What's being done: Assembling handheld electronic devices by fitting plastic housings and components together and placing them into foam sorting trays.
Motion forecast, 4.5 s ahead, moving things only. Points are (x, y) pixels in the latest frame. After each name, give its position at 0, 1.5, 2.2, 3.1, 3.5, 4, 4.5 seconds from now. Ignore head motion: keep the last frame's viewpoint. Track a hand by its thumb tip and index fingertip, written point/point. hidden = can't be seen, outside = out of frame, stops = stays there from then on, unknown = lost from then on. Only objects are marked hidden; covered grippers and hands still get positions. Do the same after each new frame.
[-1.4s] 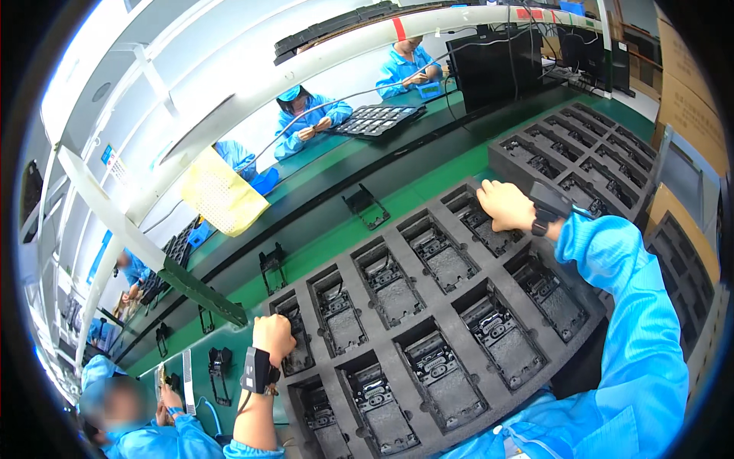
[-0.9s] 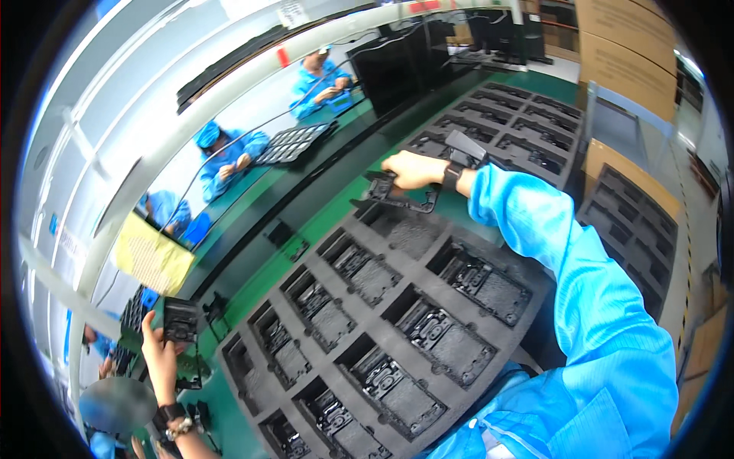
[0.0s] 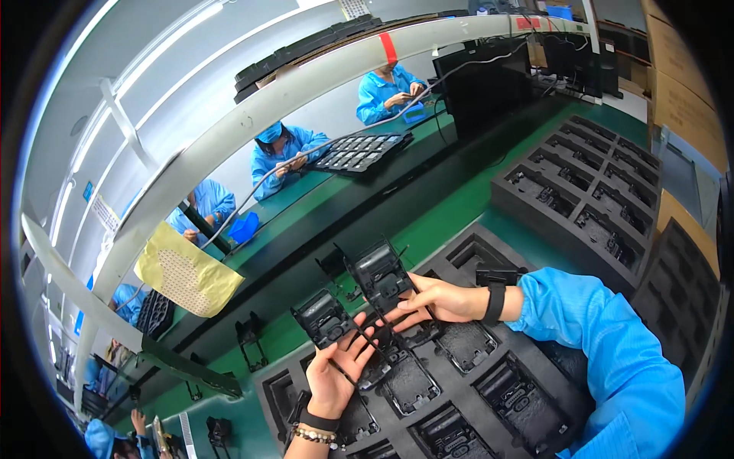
black plastic device housing: (392, 293) (391, 311) (383, 304) stops
left hand: (334, 341)/(348, 317) (317, 334)/(349, 323) (328, 337)/(333, 333) stops
right hand: (400, 303)/(380, 276) (396, 294)/(373, 321) (401, 293)/(385, 309) stops

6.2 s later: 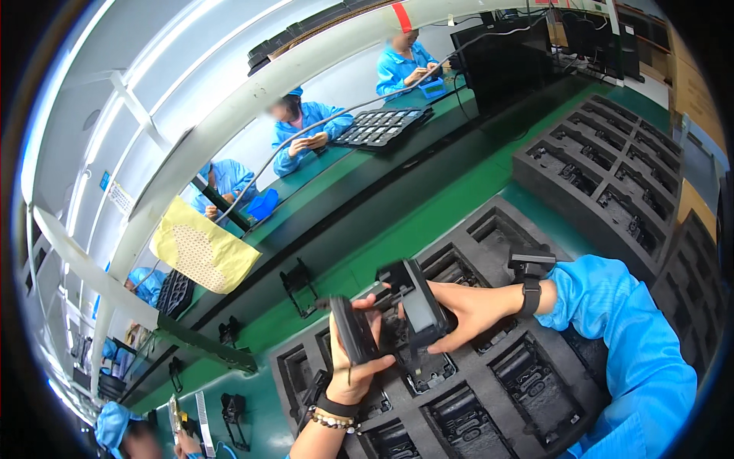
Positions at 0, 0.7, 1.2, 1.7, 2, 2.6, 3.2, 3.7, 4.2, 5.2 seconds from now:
black plastic device housing: (413, 308) (411, 344) (437, 349) (403, 288) (402, 291) (414, 278) (375, 232) (356, 256) stops
black plastic device housing: (356, 333) (352, 352) (382, 355) (352, 307) (354, 305) (342, 304) (338, 299) (330, 300) (364, 292) (433, 208)
left hand: (397, 363)/(355, 302) (395, 344)/(349, 314) (394, 351)/(369, 356) (373, 330)/(358, 300) (368, 324)/(362, 300) (346, 315)/(361, 299) (356, 305)/(368, 297) (345, 304)/(361, 301) (365, 307)/(360, 293) (372, 309)/(379, 299)
right hand: (435, 352)/(389, 287) (434, 346)/(391, 302) (433, 327)/(412, 342) (414, 323)/(411, 307) (411, 326)/(408, 307) (415, 286)/(409, 317) (377, 227)/(381, 233) (365, 248)/(382, 259) (413, 292)/(407, 288) (449, 239)/(451, 219)

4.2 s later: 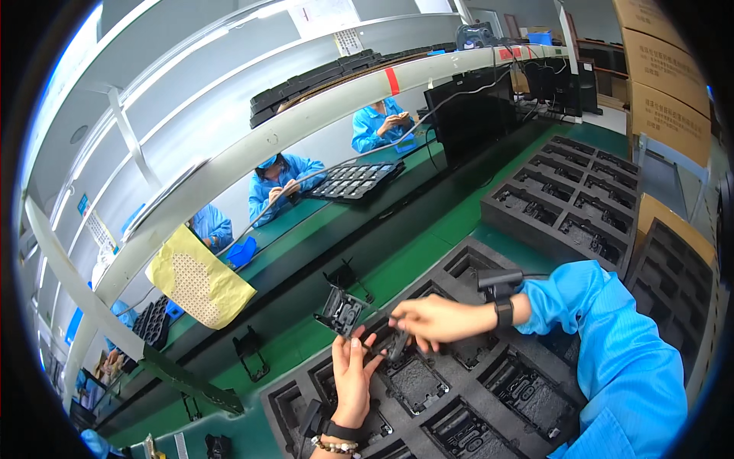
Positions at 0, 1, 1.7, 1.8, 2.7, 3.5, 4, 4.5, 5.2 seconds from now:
black plastic device housing: (359, 324) (414, 250) stops
black plastic device housing: (461, 337) (461, 337) (461, 337) (461, 337) (461, 337) (449, 324) (409, 297) (410, 308) (410, 312)
black plastic device housing: (372, 420) (372, 420) (372, 420) (372, 420) (372, 420) (330, 400) (339, 336) (357, 329) (373, 339)
left hand: (357, 341)/(349, 330) (363, 342)/(369, 333) unknown
right hand: (401, 324)/(394, 322) (428, 279)/(428, 262) (441, 322)/(435, 294) (443, 320)/(438, 293) (460, 312)/(447, 284) (450, 297)/(446, 290) (407, 298)/(386, 283) (412, 298)/(383, 307) (414, 285)/(385, 313)

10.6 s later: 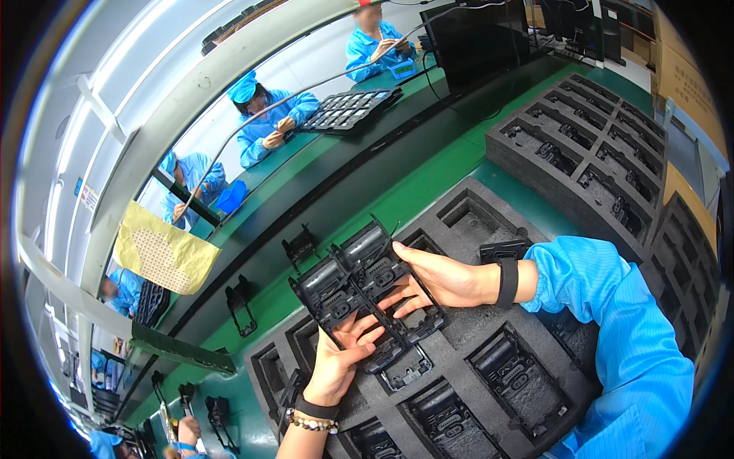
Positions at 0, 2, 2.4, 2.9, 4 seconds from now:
black plastic device housing: (387, 277) (382, 289) (401, 270) (395, 273) (384, 287)
left hand: (376, 349)/(353, 295) (352, 315)/(314, 295) (348, 317)/(316, 295) (350, 319)/(313, 296) (345, 318)/(320, 293)
right hand: (397, 243)/(369, 277) (384, 288)/(376, 288) (393, 253)/(376, 271) (391, 273)/(374, 267) (390, 322)/(372, 264)

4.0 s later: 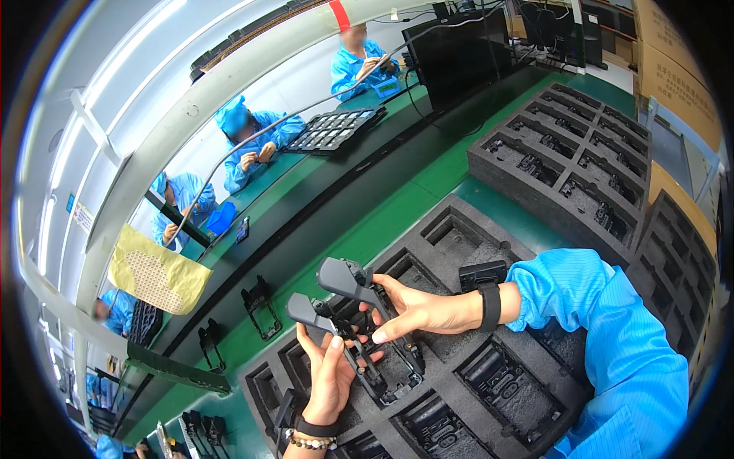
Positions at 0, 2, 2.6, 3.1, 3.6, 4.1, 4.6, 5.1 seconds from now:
black plastic device housing: (372, 305) (360, 285) (361, 286) (360, 285) (359, 286) (362, 286) (367, 278) (382, 278)
left hand: (335, 337)/(310, 313) (311, 330)/(305, 320) (308, 329)/(304, 318) unknown
right hand: (377, 338)/(359, 283) (381, 279)/(362, 281) (383, 280)/(363, 281) (382, 279)/(363, 282) (382, 280)/(366, 284) (382, 281)/(367, 281) (386, 257)/(367, 298) (378, 304)/(360, 295)

